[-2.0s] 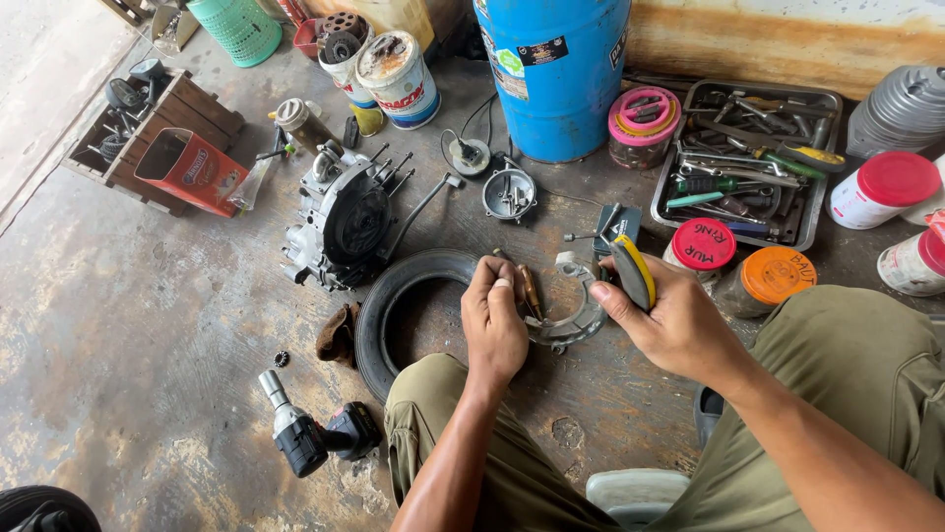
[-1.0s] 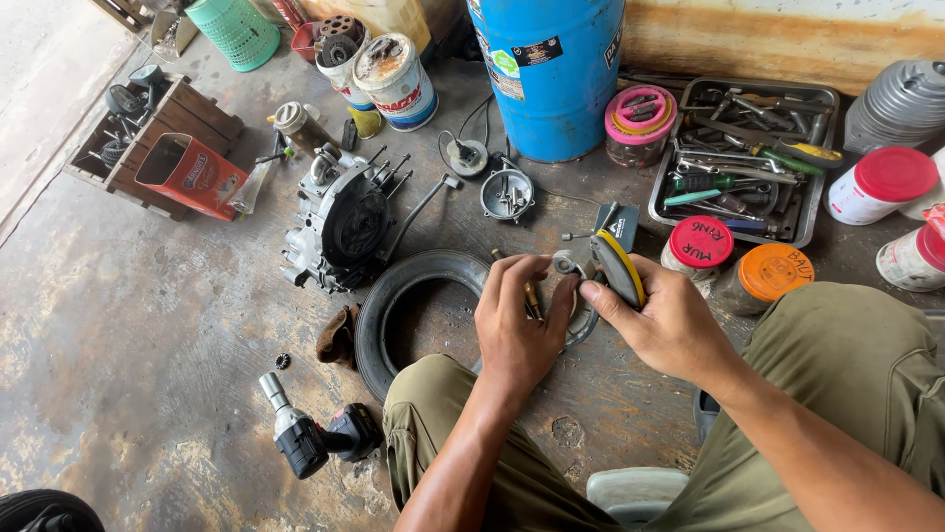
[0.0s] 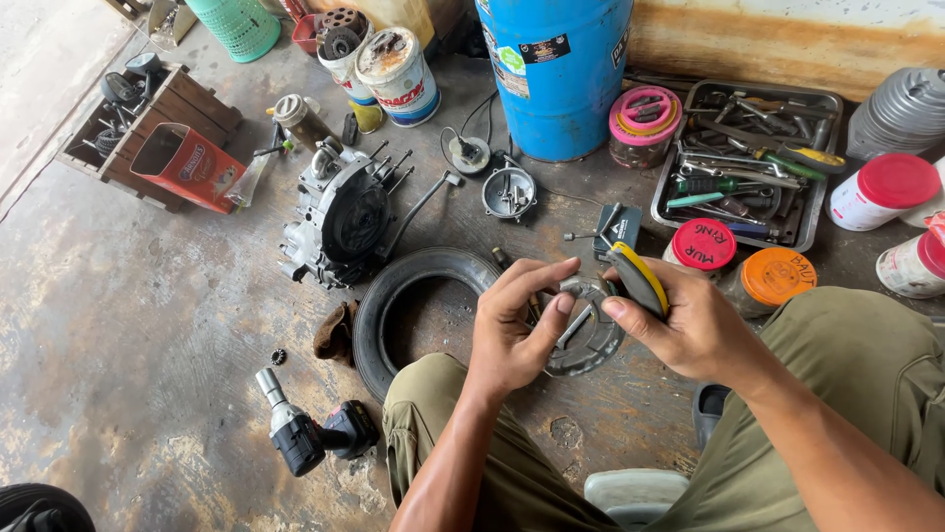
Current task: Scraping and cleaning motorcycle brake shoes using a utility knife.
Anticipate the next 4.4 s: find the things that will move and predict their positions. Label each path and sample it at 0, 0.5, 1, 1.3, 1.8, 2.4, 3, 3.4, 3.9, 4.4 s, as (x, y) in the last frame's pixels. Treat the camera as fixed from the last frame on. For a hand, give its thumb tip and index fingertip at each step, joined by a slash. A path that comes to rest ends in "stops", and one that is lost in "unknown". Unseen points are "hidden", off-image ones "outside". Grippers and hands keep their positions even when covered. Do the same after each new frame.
curved metal brake shoe: (605, 337) (607, 351) (633, 366) (632, 362) (633, 365) (635, 364) (632, 369) (628, 365) (626, 377) (607, 341)
yellow and grey utility knife: (638, 279) (629, 284) (643, 293) (642, 293) (642, 304) (648, 308) (645, 308) (648, 305) (641, 307) (635, 297)
left hand: (574, 301)/(575, 260) (565, 302)/(576, 278) (579, 305)/(583, 271) (580, 297)/(579, 271) (577, 304)/(586, 301) (585, 308)/(584, 305) (572, 301)/(573, 296) (592, 309)/(588, 302) (584, 307)/(581, 298) (568, 312)/(571, 293)
right hand: (617, 317)/(606, 302) (609, 313)/(614, 330) (620, 283)/(644, 325) (621, 288)/(645, 328) (618, 295)/(642, 330) (619, 298)/(652, 336) (616, 305)/(648, 341) (617, 302)/(653, 337) (612, 313)/(647, 341) (604, 306)/(622, 319)

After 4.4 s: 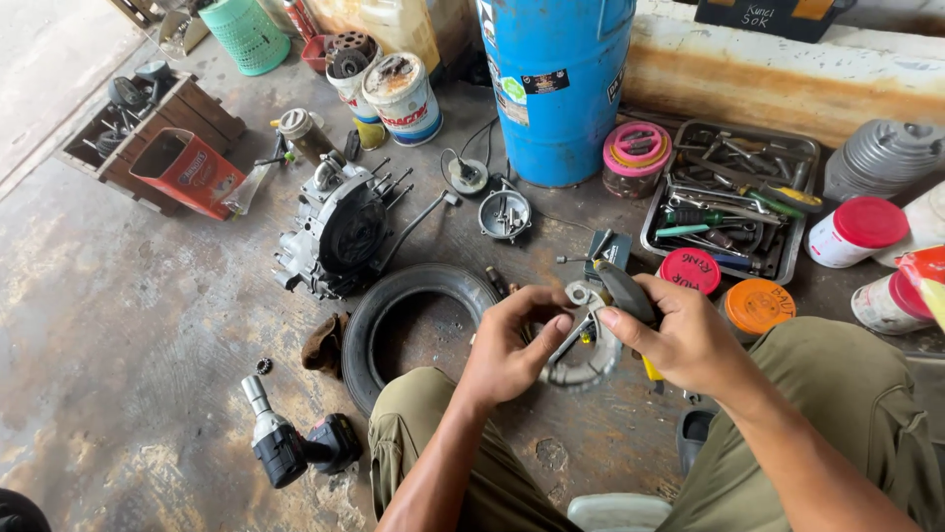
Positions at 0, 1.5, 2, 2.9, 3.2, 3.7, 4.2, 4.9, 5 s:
curved metal brake shoe: (602, 352) (602, 332) (604, 354) (618, 377) (616, 377) (618, 382) (620, 373) (618, 364) (615, 365)
left hand: (566, 322)/(569, 304) (552, 293)/(554, 289) (569, 307)/(561, 289) (567, 319)/(570, 310) (556, 325)/(579, 316) (540, 315)/(547, 313) (578, 322)/(577, 316) (524, 307)/(534, 310) (569, 325)/(548, 288)
right hand: (600, 318)/(617, 331) (607, 296)/(611, 303) (604, 306)/(612, 315) (607, 306)/(619, 330) (609, 306)/(619, 329) (609, 314)/(619, 334) (613, 307)/(631, 330) (612, 295)/(630, 318) (612, 297)/(629, 321)

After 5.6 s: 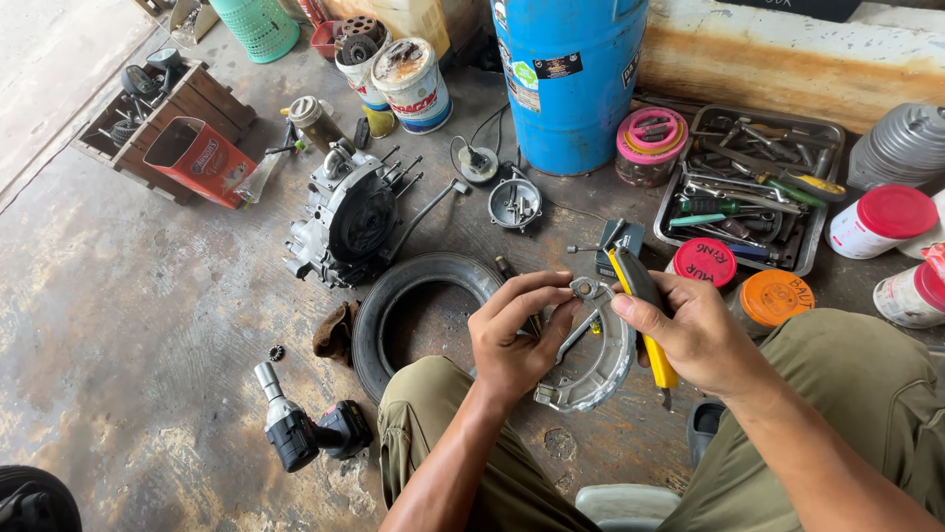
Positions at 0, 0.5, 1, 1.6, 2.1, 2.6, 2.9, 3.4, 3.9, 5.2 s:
curved metal brake shoe: (616, 355) (616, 356) (599, 324) (586, 322) (592, 323) (599, 324) (585, 318) (580, 320) (607, 344) (612, 365)
yellow and grey utility knife: (642, 310) (643, 312) (635, 304) (622, 304) (627, 301) (635, 300) (625, 299) (618, 305) (640, 307) (638, 320)
left hand: (577, 298)/(570, 295) (575, 304)/(577, 304) (570, 295)/(564, 293) (558, 292)/(559, 302) (534, 278)/(563, 295) (576, 293)/(567, 284) (566, 293)/(560, 294) (556, 299)/(560, 301) (523, 285)/(538, 306) (575, 308)/(576, 301)
right hand: (618, 294)/(629, 311) (616, 304)/(624, 316) (608, 313)/(614, 305) (596, 323)/(603, 312) (603, 310)/(608, 306) (614, 298)/(614, 301) (603, 306)/(610, 296) (594, 319)/(601, 310) (619, 295)/(624, 310) (612, 306)/(625, 325)

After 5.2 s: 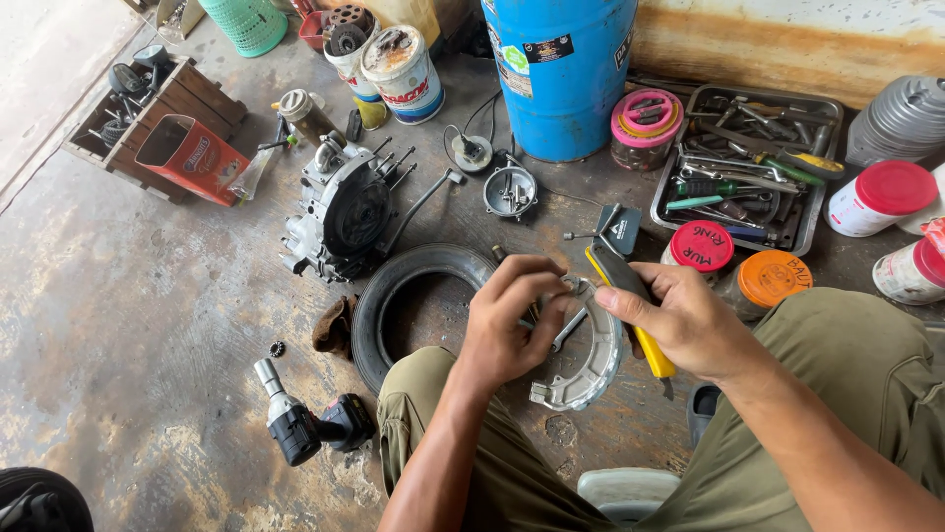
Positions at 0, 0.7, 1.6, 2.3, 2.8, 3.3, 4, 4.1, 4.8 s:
curved metal brake shoe: (604, 355) (620, 375) (572, 252) (549, 264) (545, 261) (537, 256) (534, 270) stops
yellow and grey utility knife: (631, 307) (626, 316) (693, 285) (674, 318) (666, 340) (663, 352) (662, 375) (661, 373) (652, 387)
left hand: (564, 297)/(566, 291) (570, 292)/(573, 315) (537, 311)/(537, 253) (511, 262)/(556, 244) (514, 268)/(542, 227) (509, 284)/(520, 226) (496, 280)/(537, 238) stops
right hand: (604, 294)/(618, 313) (605, 343)/(603, 328) (683, 285)/(681, 263) (605, 335)/(617, 295) (584, 344)/(588, 312) (574, 346)/(580, 319) (569, 363)/(576, 339) stops

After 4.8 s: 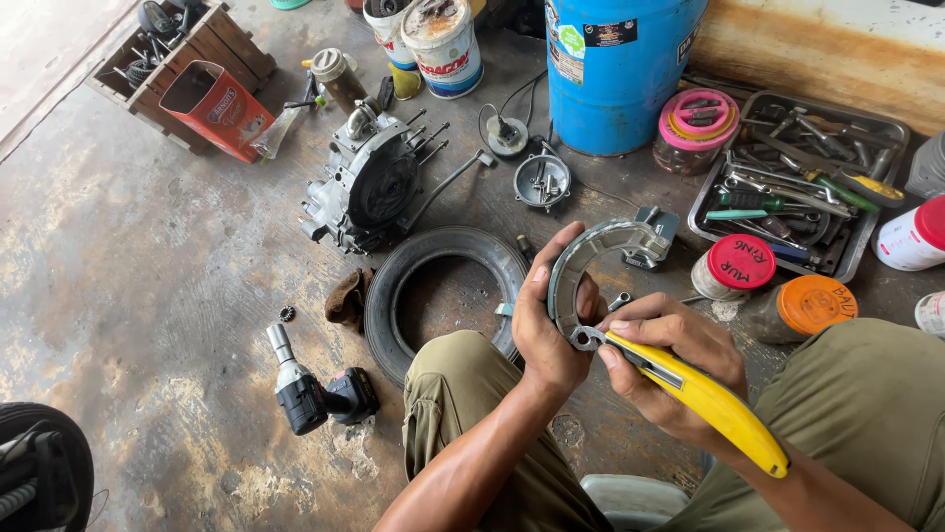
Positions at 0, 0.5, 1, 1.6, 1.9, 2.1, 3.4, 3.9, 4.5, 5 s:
curved metal brake shoe: (576, 257) (582, 257) (571, 258) (569, 253) (566, 254) (570, 252) (568, 251) (563, 248) (559, 244) (560, 239)
yellow and grey utility knife: (698, 395) (697, 400) (710, 390) (712, 395) (705, 398) (701, 410) (701, 409) (702, 411) (695, 406) (728, 384)
left hand: (538, 270)/(576, 225) (546, 271)/(582, 225) (538, 276)/(564, 223) (533, 276)/(556, 221) (531, 275)/(555, 223) (534, 277)/(559, 225) (532, 276)/(555, 220) (528, 278)/(549, 221) (524, 279)/(542, 221) (524, 279)/(539, 220)
right hand: (604, 358)/(616, 336) (606, 362)/(616, 330) (610, 361)/(623, 337) (607, 363)/(619, 344) (602, 364)/(617, 346) (601, 366)/(615, 349) (600, 364)/(615, 343) (601, 362)/(618, 342) (598, 355)/(618, 337) (631, 327)/(655, 318)

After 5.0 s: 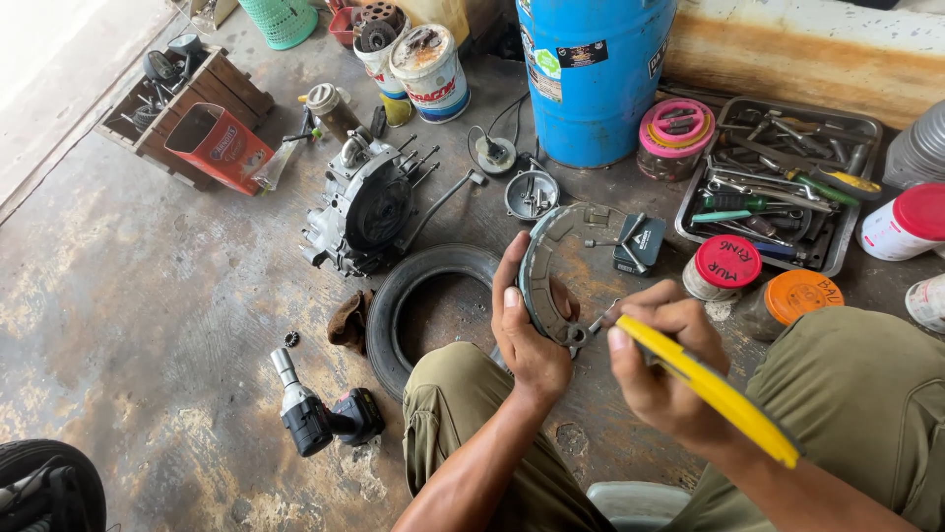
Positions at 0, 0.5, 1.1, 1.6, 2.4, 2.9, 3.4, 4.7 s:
curved metal brake shoe: (542, 253) (536, 253) (533, 248) (530, 246) (542, 252) (539, 252) (519, 255) (553, 260)
yellow and grey utility knife: (706, 384) (671, 367) (681, 359) (690, 359) (732, 351) (700, 363) (685, 396) (634, 378)
left hand: (509, 293)/(522, 235) (504, 295)/(509, 239) (515, 288)/(502, 224) (509, 287)/(502, 226) (512, 282)/(523, 221) (512, 278)/(521, 218) (508, 293)/(501, 236) (548, 311)/(525, 250)
right hand: (612, 334)/(633, 324) (576, 327)/(575, 315) (588, 315)/(585, 310) (595, 312)/(589, 318) (650, 309)/(635, 277) (615, 350)/(618, 328) (603, 370)/(623, 350) (591, 348)/(592, 334)

